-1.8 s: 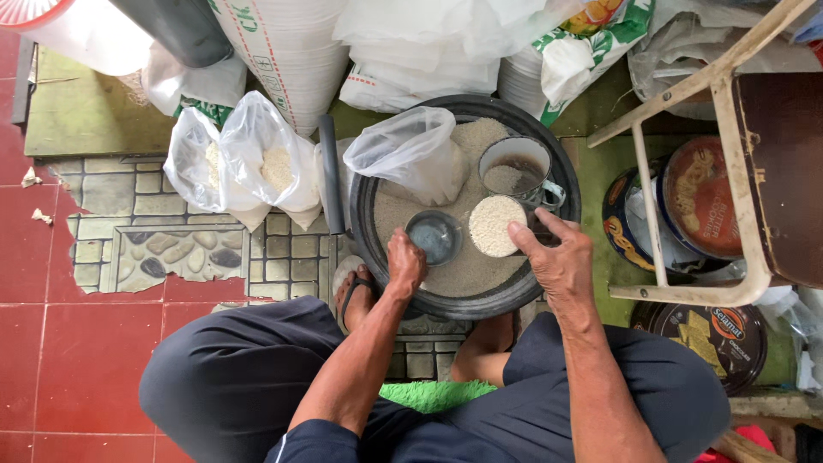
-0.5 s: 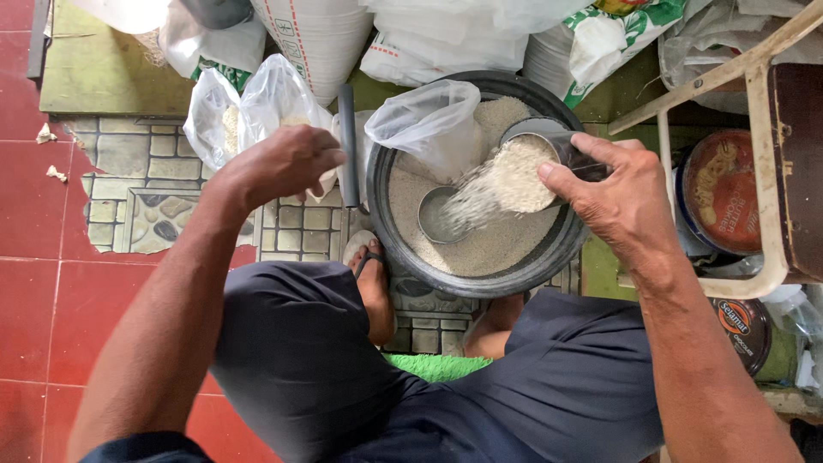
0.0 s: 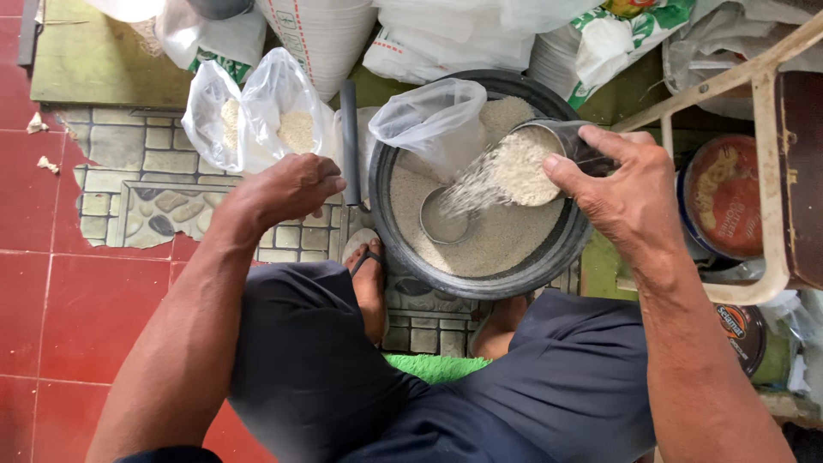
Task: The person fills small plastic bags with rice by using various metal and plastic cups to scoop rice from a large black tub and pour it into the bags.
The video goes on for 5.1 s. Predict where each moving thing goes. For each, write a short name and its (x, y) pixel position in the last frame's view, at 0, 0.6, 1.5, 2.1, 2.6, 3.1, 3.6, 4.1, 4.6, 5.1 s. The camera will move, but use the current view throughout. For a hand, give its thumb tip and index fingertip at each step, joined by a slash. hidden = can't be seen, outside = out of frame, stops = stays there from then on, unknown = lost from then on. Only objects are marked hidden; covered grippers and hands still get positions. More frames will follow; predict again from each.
gray cylindrical measuring cup: (550, 159) (553, 162) (554, 167) (555, 162) (569, 155) (563, 144) (553, 145) (552, 167) (537, 155) (554, 149)
left hand: (343, 185)/(323, 202) (319, 203)/(325, 184) (372, 177)/(364, 189) (355, 176)/(331, 187) (379, 162)/(355, 187) (329, 181)/(339, 184) (334, 177)/(340, 181) (347, 181)/(335, 181) (355, 179)/(332, 179) (356, 181)/(332, 181)
right hand: (549, 163)/(581, 128) (546, 168)/(582, 135) (553, 174)/(589, 139) (548, 171)/(575, 138) (546, 173)/(579, 137) (539, 166)/(576, 134) (525, 173)/(562, 131) (524, 194)/(562, 155) (506, 186)/(545, 141) (518, 176)/(565, 134)

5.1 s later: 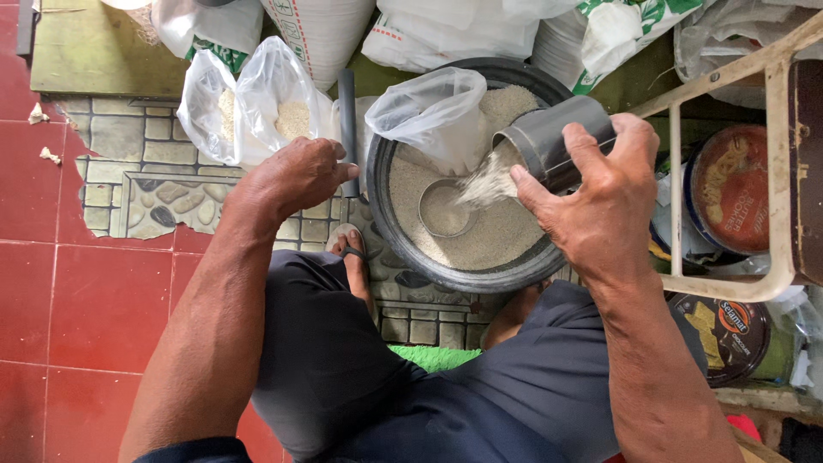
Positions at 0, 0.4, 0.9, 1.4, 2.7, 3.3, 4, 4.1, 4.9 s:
gray cylindrical measuring cup: (556, 144) (557, 142) (535, 144) (541, 157) (534, 148) (541, 136) (524, 137) (523, 142) (527, 134)
right hand: (518, 171)/(567, 129) (515, 170)/(565, 128) (495, 179)/(540, 139) (504, 191)/(542, 157) (491, 186)/(535, 149) (499, 172)/(541, 136) (487, 181)/(526, 143) (486, 182)/(523, 147) (487, 170)/(529, 137)

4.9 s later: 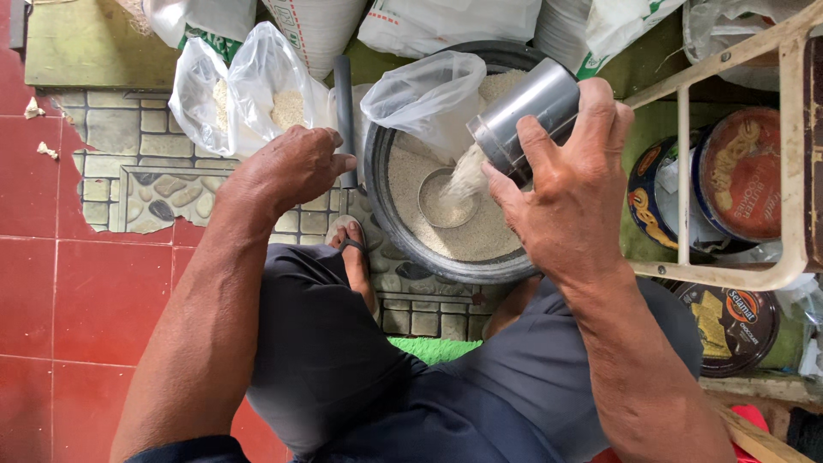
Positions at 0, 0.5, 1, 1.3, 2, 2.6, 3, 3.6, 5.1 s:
gray cylindrical measuring cup: (526, 120) (528, 122) (518, 120) (519, 119) (544, 123) (458, 201) (409, 206) (462, 252) (454, 251)
green and white enamel mug: hidden hidden hidden hidden hidden (557, 126) (543, 140) (532, 161) (557, 133)
left hand: (351, 165)/(327, 160) (352, 165)/(327, 162) (353, 165)/(326, 158) (355, 165)/(327, 161) (402, 168)/(390, 139) (427, 201)/(453, 182) (391, 216)/(395, 223) (444, 248)/(442, 253) (430, 244)/(435, 251)
right hand: (485, 159)/(527, 122) (492, 169)/(528, 129) (480, 170)/(521, 129) (480, 174)/(520, 129) (500, 171)/(549, 129) (515, 205)/(525, 159) (585, 158)/(594, 155) (542, 184)/(556, 191) (535, 188)/(538, 202)

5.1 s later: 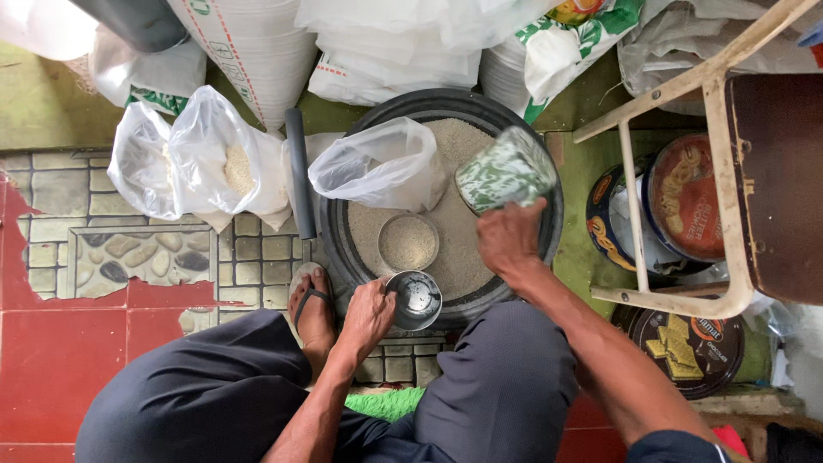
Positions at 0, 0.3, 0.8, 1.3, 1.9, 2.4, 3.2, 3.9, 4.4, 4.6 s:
gray cylindrical measuring cup: (413, 300) (401, 294) (403, 289) (427, 303) (420, 299) (447, 268) (455, 242) stops
green and white enamel mug: (505, 172) (490, 181) (472, 219) (472, 218) (464, 232) (496, 207) (516, 217) (518, 225) (528, 221) (526, 220)
clear plastic bag of rice: (383, 165) (383, 165) (383, 165) (383, 165) (383, 165) (383, 165) (383, 165) (405, 170) (401, 152) (397, 147)
left hand: (391, 291)/(397, 296) (379, 287)/(391, 288) (380, 287)/(391, 274) (408, 296)/(410, 290) (405, 297)/(409, 290) (441, 278)/(434, 284) (449, 262)/(446, 274) (413, 188)/(377, 124) (378, 110)/(386, 109) (364, 106)/(372, 97)
right hand: (492, 225)/(495, 239) (458, 223)/(478, 238) (482, 260)/(489, 262) (469, 258)/(481, 260) (493, 236)/(508, 258) (522, 219)/(538, 242) (536, 222)/(562, 248) (531, 233)/(560, 255) (538, 224)/(569, 250) (540, 227)/(567, 253)

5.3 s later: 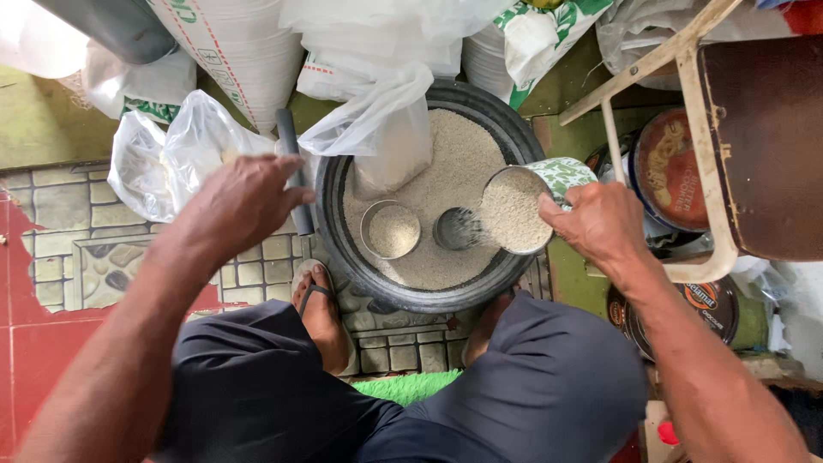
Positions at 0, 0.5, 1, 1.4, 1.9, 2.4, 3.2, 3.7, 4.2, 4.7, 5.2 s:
green and white enamel mug: (534, 203) (537, 200) (534, 204) (542, 197) (539, 198) (541, 202) (555, 189) (545, 190) (561, 181) (561, 175) (554, 179)
left hand: (312, 195)/(304, 178) (308, 219)/(305, 194) (295, 209)/(292, 188) (288, 210)/(283, 194) (289, 211)/(286, 193) (291, 207)/(282, 189) (290, 213)/(278, 207) (293, 214)/(279, 204) (293, 210)/(275, 209) stops
right hand: (534, 198)/(580, 227) (545, 193)/(588, 224) (536, 194)/(581, 226) (535, 177)/(583, 221) (535, 177)/(578, 217) (535, 190)/(561, 218) (530, 196)/(587, 225) (523, 196)/(568, 224) (530, 189)/(585, 219) (528, 186)/(572, 204) (516, 193)/(568, 222)

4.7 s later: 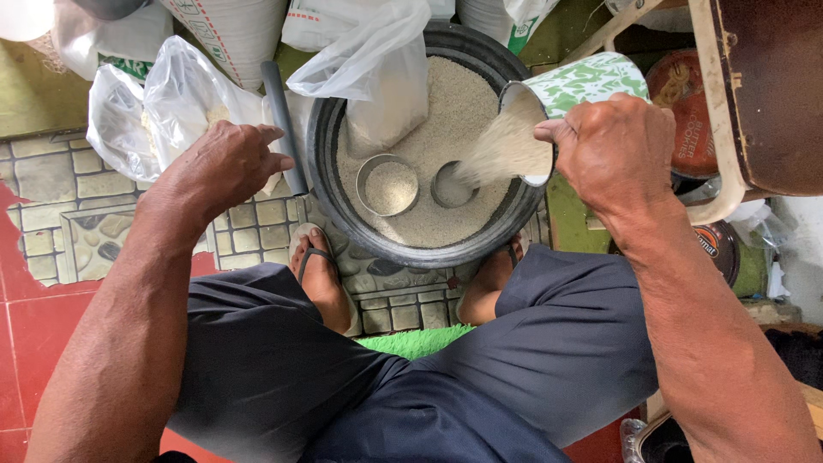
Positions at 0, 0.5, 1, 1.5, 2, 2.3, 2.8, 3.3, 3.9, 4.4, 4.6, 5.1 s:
green and white enamel mug: (568, 111) (561, 114) (548, 117) (570, 110) (546, 115) (547, 113) (551, 116) (547, 118) (495, 95) (466, 102) (469, 102) (471, 96)
left hand: (281, 166)/(275, 169) (284, 164)/(274, 166) (285, 165)/(276, 167) (283, 164)/(280, 162) (285, 162)/(278, 156) (287, 162)/(277, 152) (287, 164)/(273, 148) (287, 161)/(276, 137) (269, 159)/(256, 133) (273, 170)/(268, 153) (287, 187)/(274, 183) (313, 185)/(302, 197)
right hand: (534, 124)/(579, 142) (521, 133)/(575, 160) (508, 141)/(547, 161) (533, 124)/(564, 149) (508, 136)/(544, 156) (511, 140)/(542, 155) (518, 136)/(553, 148) (581, 103)/(589, 138) (524, 87)/(520, 106) (489, 103)/(496, 125) (501, 106)/(501, 122) (558, 173)/(557, 172)

